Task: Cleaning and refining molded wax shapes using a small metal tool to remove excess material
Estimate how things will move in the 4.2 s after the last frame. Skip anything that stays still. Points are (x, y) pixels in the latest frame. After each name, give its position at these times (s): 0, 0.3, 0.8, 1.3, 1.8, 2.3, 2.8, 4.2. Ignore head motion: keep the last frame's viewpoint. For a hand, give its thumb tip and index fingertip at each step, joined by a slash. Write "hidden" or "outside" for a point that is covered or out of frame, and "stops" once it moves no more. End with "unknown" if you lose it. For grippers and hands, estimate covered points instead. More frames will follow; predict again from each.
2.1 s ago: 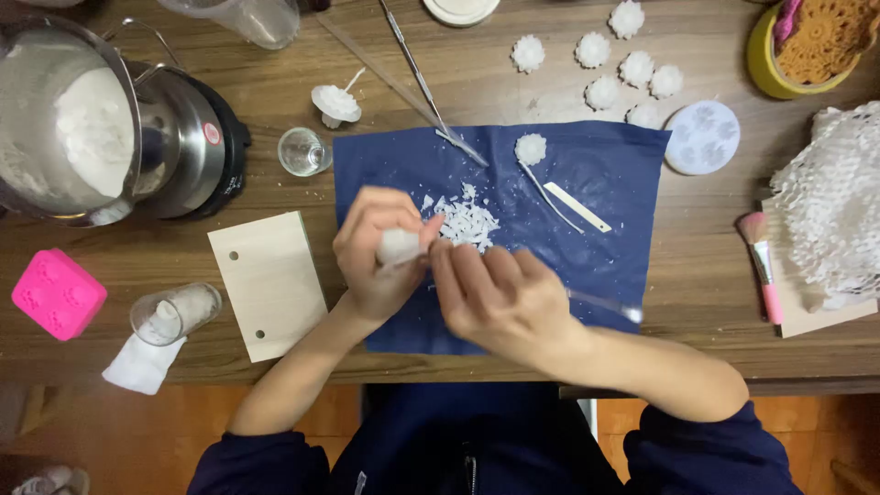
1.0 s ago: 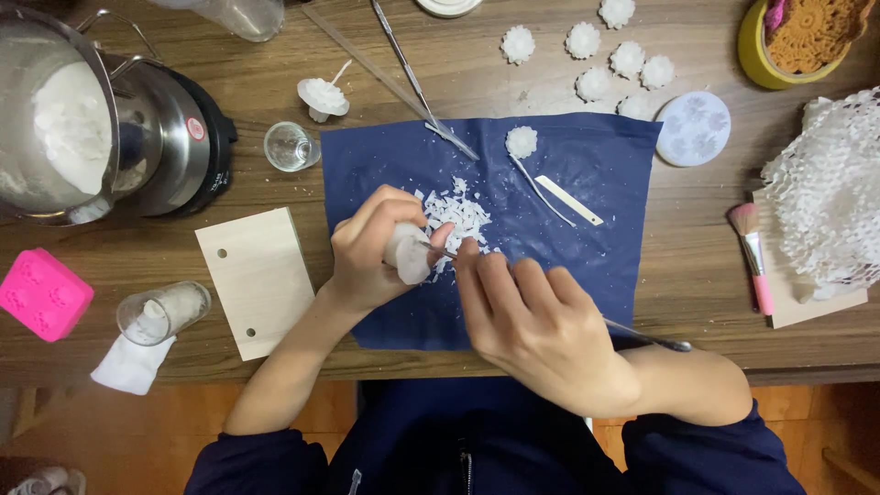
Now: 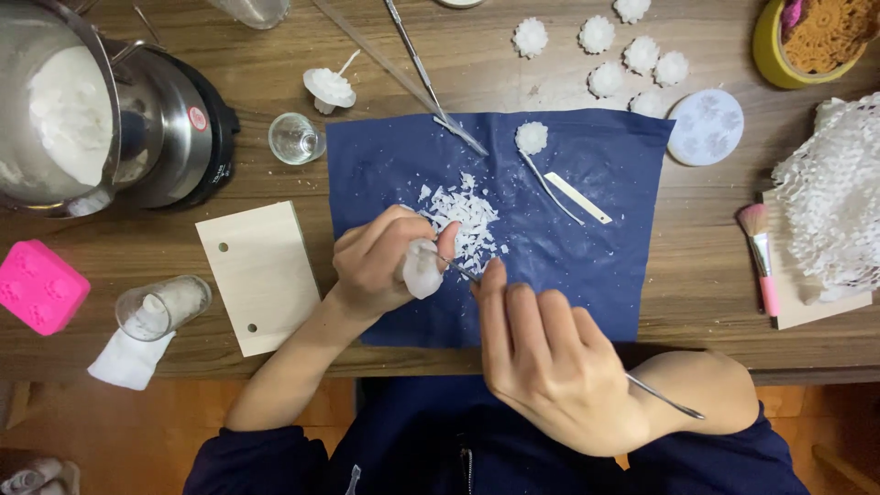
white molded wax piece: (421, 268) (427, 269) (425, 270) (408, 302) (405, 300) (436, 272) (413, 316) (422, 225)
thin metal sculpting tool: (564, 338) (556, 346) (544, 330) (543, 286) (575, 235) (557, 286) (536, 242) (608, 218)
left hand: (456, 224)/(426, 244) (455, 220)/(429, 239) (439, 220)/(427, 249) (449, 276)/(431, 274) (457, 281)/(433, 278) (453, 222)/(444, 242) (450, 286)/(435, 278) (462, 215)/(439, 198)
right hand: (486, 274)/(498, 267) (475, 279)/(493, 269) (468, 258)/(485, 289) (452, 269)/(478, 284) (485, 272)/(528, 279) (486, 259)/(495, 297) (467, 282)/(476, 282) (531, 222)/(550, 243)

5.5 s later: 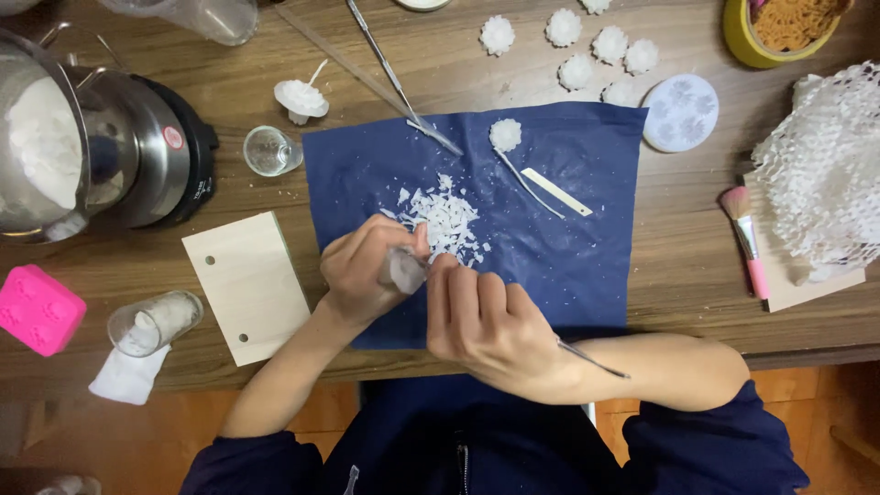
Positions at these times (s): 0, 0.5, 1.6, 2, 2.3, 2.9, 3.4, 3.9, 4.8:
white molded wax piece: (404, 269) (409, 304) (380, 285) (390, 278) (390, 248) (396, 252) (398, 272) (408, 296) (417, 331)
thin metal sculpting tool: (520, 319) (534, 286) (583, 248) (577, 267) (566, 272) (530, 293) (512, 320) (528, 318) (542, 294)
left hand: (426, 232)/(417, 252) (429, 278)/(424, 277) (436, 262)/(422, 264) (441, 282)/(389, 245) (437, 259)/(383, 221) (439, 245)/(418, 216) (436, 248)/(409, 256) (439, 265)/(420, 281) (451, 317)/(422, 318)
right hand: (461, 261)/(467, 283) (463, 282)/(468, 289) (477, 241)/(526, 276) (479, 258)/(477, 254) (468, 257)/(457, 247) (465, 267)/(453, 234) (442, 255)/(441, 243) (448, 273)/(460, 271) (497, 304)/(508, 332)

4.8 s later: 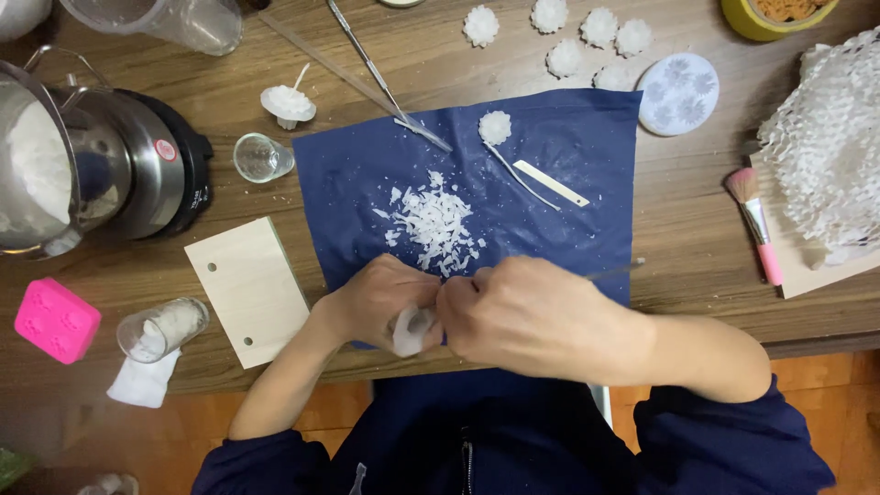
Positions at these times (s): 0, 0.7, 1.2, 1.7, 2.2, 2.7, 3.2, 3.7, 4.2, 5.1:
white molded wax piece: (410, 330) (398, 292) (391, 331) (380, 290) (381, 262) (361, 247) (383, 227) (391, 234) (408, 258) (400, 277)
thin metal sculpting tool: (533, 289) (518, 322) (525, 293) (577, 243) (616, 221) (605, 229) (595, 222) (577, 223) (540, 295) (540, 266)
left hand: (443, 315)/(415, 316) (431, 252)/(411, 272) (428, 293)/(402, 306) (432, 285)/(380, 257) (428, 300)/(394, 234) (390, 290)/(372, 229) (392, 260)/(395, 211) (430, 253)/(390, 210) (438, 264)/(417, 238) (431, 284)/(416, 266)
right hand: (488, 300)/(499, 328) (441, 273)/(457, 277) (440, 290)/(470, 322) (453, 298)/(525, 287) (435, 277)/(555, 271) (428, 274)/(540, 280) (409, 300)/(544, 276) (479, 211)/(517, 252) (471, 256)/(487, 295) (463, 256)/(479, 294)

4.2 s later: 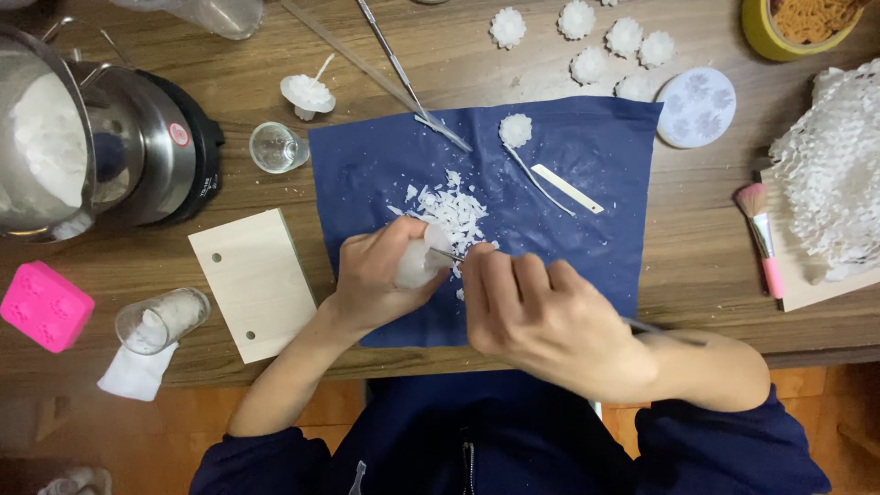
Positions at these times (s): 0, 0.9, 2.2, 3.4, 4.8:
white molded wax piece: (422, 257) (414, 276) (396, 250) (379, 245) (358, 248)
thin metal sculpting tool: (567, 300) (563, 271) (566, 264) (613, 221) (507, 236)
left hand: (452, 264)/(432, 237) (444, 284)/(431, 265) (437, 258)/(407, 230) (426, 253)/(401, 241) (417, 240)/(378, 230)
right hand: (498, 258)/(510, 298) (486, 257)/(498, 296) (451, 262)/(483, 262) (486, 268)/(549, 263) (449, 244)/(405, 234)

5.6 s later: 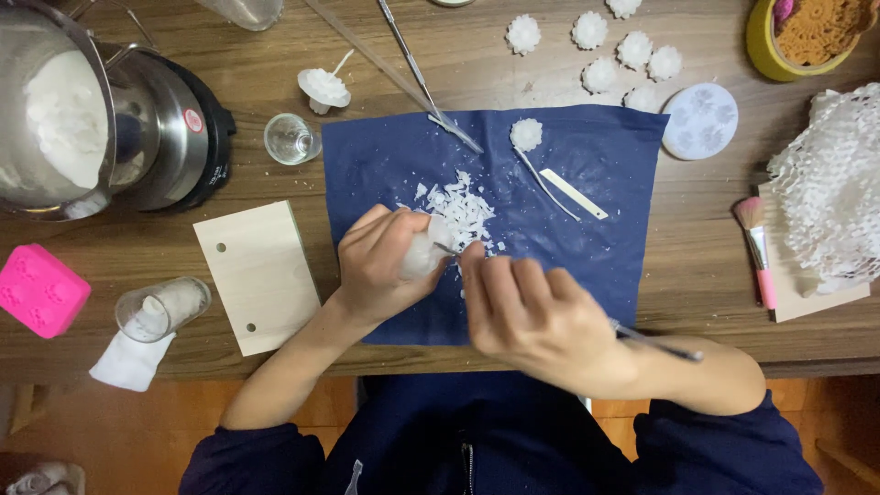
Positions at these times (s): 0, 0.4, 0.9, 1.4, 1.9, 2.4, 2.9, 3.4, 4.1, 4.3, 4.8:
white molded wax piece: (428, 247) (424, 258) (424, 240) (407, 236) (400, 224) (407, 232) (410, 255) (391, 225) (413, 258) (413, 262) (389, 240)
thin metal sculpting tool: (567, 305) (563, 317) (557, 264) (545, 251) (528, 217) (537, 218) (529, 224) (568, 252) (537, 232) (530, 227) (603, 222)
left hand: (452, 246)/(429, 233) (448, 248)/(438, 249) (444, 244)/(422, 230) (433, 226)/(416, 217) (419, 216)/(410, 213) (432, 231)/(421, 222) (443, 253)/(430, 248) (425, 209)/(404, 207) (440, 251)/(423, 247) (443, 258)/(431, 251) (428, 223)/(402, 225)
right hand: (477, 252)/(485, 258) (480, 275)/(478, 266) (464, 258)/(488, 205) (477, 245)/(513, 259) (502, 236)/(490, 230) (508, 242)/(502, 241) (495, 238)/(498, 252) (483, 246)/(523, 257) (466, 248)/(499, 253) (466, 250)/(502, 251) (510, 252)/(521, 241)

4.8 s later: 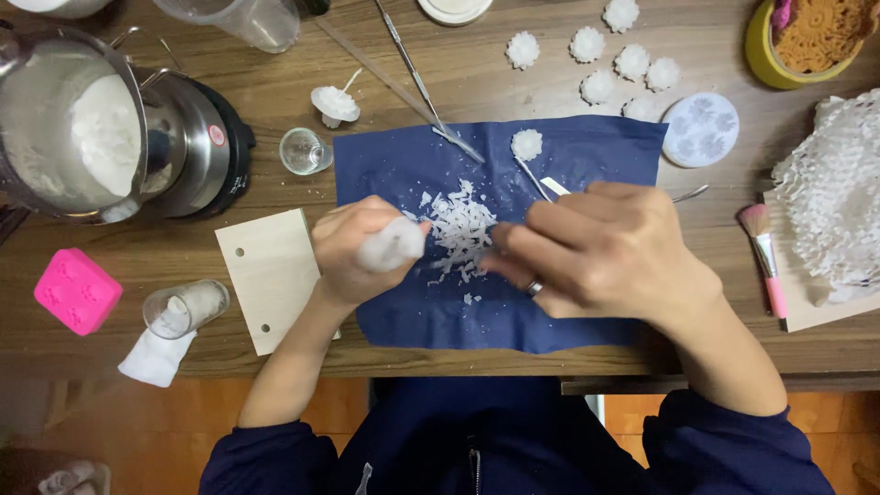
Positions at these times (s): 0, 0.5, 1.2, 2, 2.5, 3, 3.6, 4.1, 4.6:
white molded wax piece: (390, 245) (425, 255) (419, 242) (402, 233) (418, 241) (404, 239) (397, 230) (386, 244) (386, 239)
thin metal sculpting tool: (591, 227) (507, 264) (512, 251) (558, 265) (538, 298) (519, 299) (521, 264) (486, 285) (488, 272)
left hand: (428, 229)/(404, 231) (445, 255)/(437, 246) (447, 237)/(435, 232) (431, 229)/(416, 210) (438, 241)/(428, 224) (438, 238)/(411, 224) (428, 237)/(406, 214) (356, 196)/(392, 233) (359, 188)/(391, 227)
right hand: (501, 256)/(514, 245) (461, 267)/(454, 262) (462, 243)/(472, 252) (525, 250)/(500, 238) (500, 267)/(494, 259) (481, 263)/(481, 258) (485, 249)/(481, 244) (456, 264)/(451, 259) (460, 257)/(455, 252)

